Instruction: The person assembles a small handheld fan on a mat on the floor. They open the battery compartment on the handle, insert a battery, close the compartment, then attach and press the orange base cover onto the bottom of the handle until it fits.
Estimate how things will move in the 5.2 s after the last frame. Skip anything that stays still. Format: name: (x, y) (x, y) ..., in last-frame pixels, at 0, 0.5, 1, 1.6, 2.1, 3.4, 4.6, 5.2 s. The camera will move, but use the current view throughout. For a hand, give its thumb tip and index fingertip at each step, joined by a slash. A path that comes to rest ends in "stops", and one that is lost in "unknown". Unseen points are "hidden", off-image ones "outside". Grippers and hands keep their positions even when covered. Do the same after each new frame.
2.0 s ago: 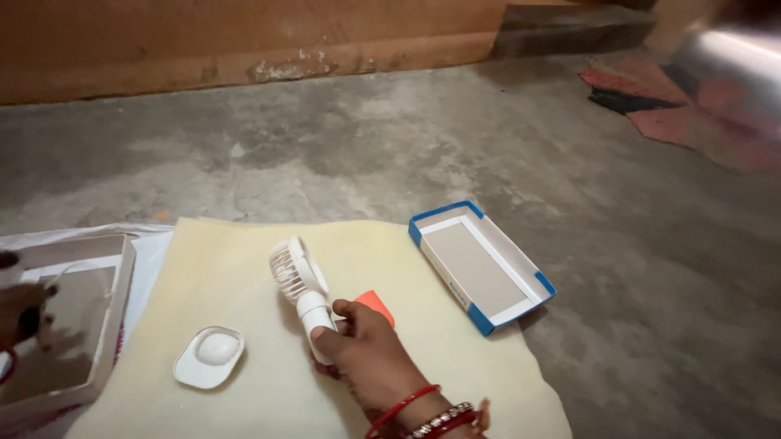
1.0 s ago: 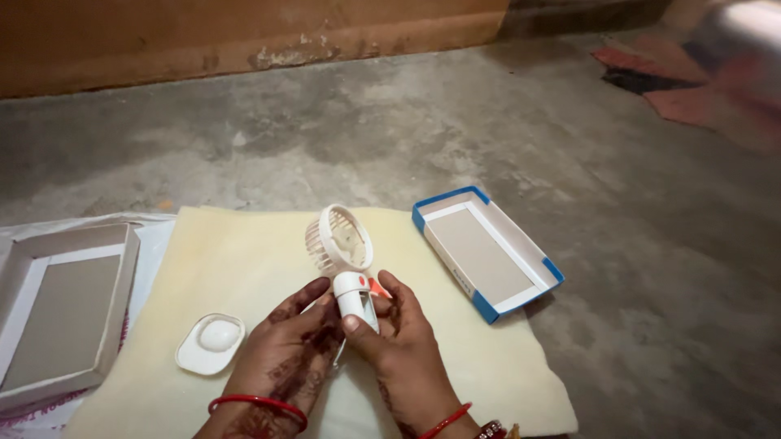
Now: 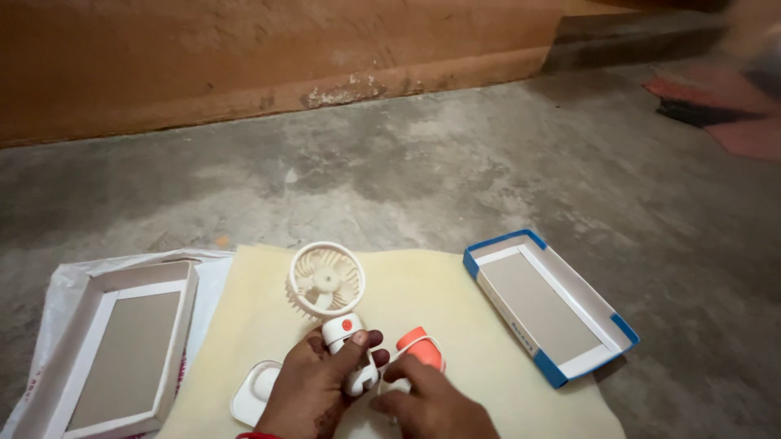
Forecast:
white handheld fan: (338, 320) (350, 319) (353, 311) (368, 323) (361, 331) (370, 337) stops
short white charging cable: (409, 360) (474, 364) (425, 412) hidden hidden hidden hidden (410, 347)
left hand: (359, 328)/(360, 330) (353, 320)/(372, 334) (335, 318)/(364, 325) (359, 343)/(377, 326) (370, 345)/(383, 330) (355, 344)/(379, 345) (369, 345)/(386, 342) (373, 335)/(389, 343)
right hand: (401, 415)/(389, 402) (393, 401)/(403, 391) (417, 342)/(405, 333) (432, 337)/(415, 306) (400, 350)/(395, 336) (406, 360)/(397, 339) (401, 358)/(397, 341) (401, 354)/(396, 337)

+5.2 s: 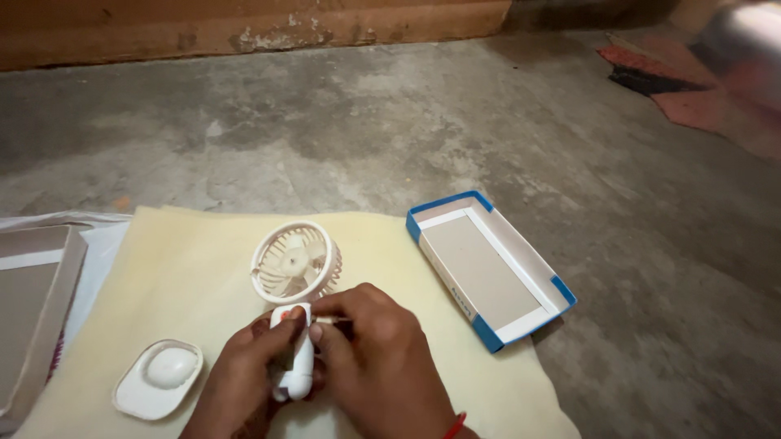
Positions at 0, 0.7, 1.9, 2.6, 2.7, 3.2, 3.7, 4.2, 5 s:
white handheld fan: (293, 307) (296, 308) (298, 300) (304, 299) (307, 298) (297, 294) (295, 301) (308, 298) (306, 294)
short white charging cable: (330, 321) hidden hidden (363, 323) (369, 327) hidden hidden hidden (366, 317)
left hand: (295, 307)/(315, 315) (288, 307)/(314, 318) (302, 311)/(322, 308) (312, 314)/(323, 305) (313, 319)/(324, 305) (296, 306)/(318, 306) (292, 308)/(315, 320) (317, 315)/(331, 312) (323, 316)/(321, 294)
right hand: (319, 329)/(314, 310) (317, 331)/(311, 308) (321, 320)/(328, 314) (330, 314)/(331, 320) (331, 314)/(331, 327) (328, 322)/(325, 306) (327, 324)/(320, 304) (331, 310)/(325, 319) (337, 307)/(335, 304)

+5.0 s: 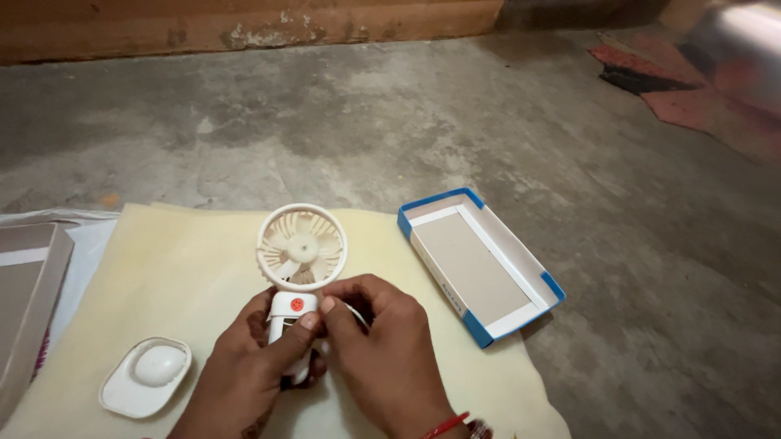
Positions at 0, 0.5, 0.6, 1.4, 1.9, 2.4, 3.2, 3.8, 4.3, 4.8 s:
white handheld fan: (297, 293) (305, 292) (308, 292) (310, 287) (303, 286) (316, 295) (312, 291) (320, 286) (325, 292) (330, 290)
short white charging cable: (356, 315) (362, 320) (363, 321) (364, 318) (369, 358) (373, 398) (382, 402) (361, 317) hidden hidden
left hand: (314, 315)/(312, 293) (300, 321)/(286, 278) (303, 319)/(284, 277) (308, 330)/(298, 280) (303, 331)/(291, 283) (309, 331)/(291, 265) (314, 338)/(296, 280) (312, 326)/(305, 289) (303, 313)/(321, 301) (320, 323)/(321, 299)
right hand: (328, 305)/(326, 302) (329, 310)/(333, 307) (330, 306)/(333, 306) (336, 299)/(338, 299) (331, 303)/(331, 295) (339, 302)/(330, 308) (341, 299)/(335, 308) (337, 304)/(342, 302) (333, 302)/(338, 299) (352, 296)/(352, 300)

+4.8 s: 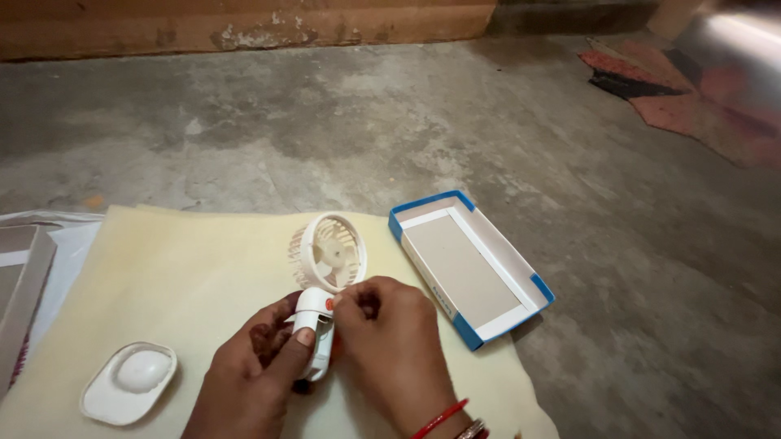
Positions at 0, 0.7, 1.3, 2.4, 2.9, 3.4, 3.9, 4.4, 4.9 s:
white handheld fan: (321, 293) (318, 287) (275, 273) (273, 282) (278, 283) (271, 280) (278, 285) (316, 289) (319, 296)
short white charging cable: hidden hidden (318, 297) (313, 300) (316, 311) (313, 317) (307, 321) (304, 393) (306, 395)
left hand: (310, 327)/(312, 302) (310, 339)/(301, 292) (264, 309)/(288, 288) (271, 310)/(283, 303) (296, 337)/(274, 302) (293, 323)/(283, 302) (289, 320)/(292, 318) (310, 343)/(307, 314) (307, 343)/(310, 324)
right hand: (342, 299)/(343, 303) (336, 298)/(336, 311) (329, 307)/(328, 290) (311, 319)/(314, 300) (315, 324)/(317, 302) (316, 335)/(317, 300) (322, 338)/(312, 306) (319, 316)/(317, 304) (315, 328)/(317, 317)

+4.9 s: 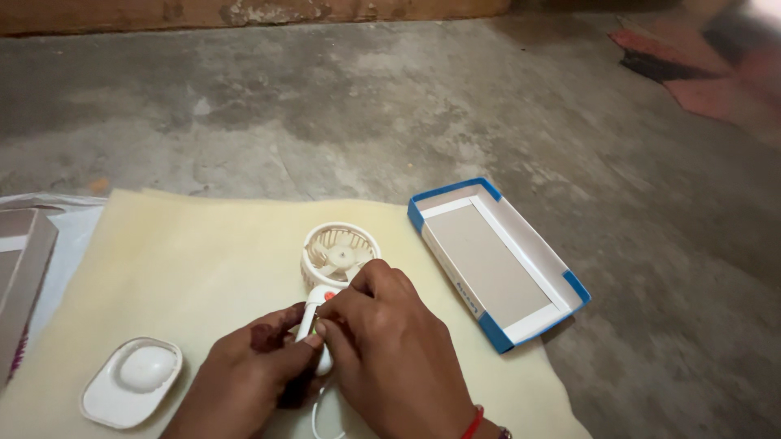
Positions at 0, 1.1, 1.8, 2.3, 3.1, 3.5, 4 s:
short white charging cable: (317, 415) (318, 410) (332, 428) stops
left hand: (316, 341)/(319, 319) (309, 326)/(314, 316) (319, 359)/(303, 319) (320, 370)/(314, 304) (317, 364)/(303, 317) (312, 357)/(291, 316) (310, 352)/(292, 306)
right hand: (327, 329)/(328, 317) (331, 344)/(319, 322) (335, 336)/(326, 318) (336, 338)/(333, 327) (326, 339)/(333, 323) (321, 342)/(327, 318) (337, 336)/(346, 304)

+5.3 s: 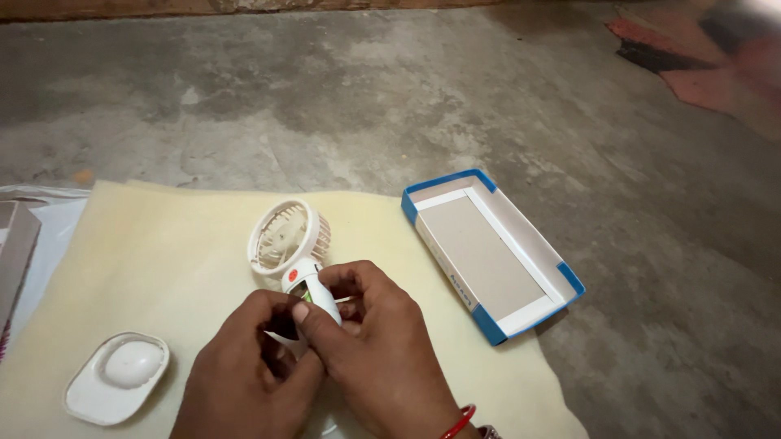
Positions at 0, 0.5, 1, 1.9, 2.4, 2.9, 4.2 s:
white handheld fan: (299, 268) (285, 272) (279, 276) (281, 277) (278, 280) stops
left hand: (313, 343)/(298, 310) (287, 314)/(284, 311) (284, 316)/(277, 315) (264, 289)/(262, 297) (278, 317)/(264, 312) (275, 323)/(268, 310) (288, 332)/(279, 317)
right hand: (300, 310)/(318, 288) (298, 318)/(303, 295) (295, 332)/(302, 297) (299, 328)/(312, 296) (294, 334)/(306, 294) (291, 339)/(302, 293) (290, 344)/(299, 295)

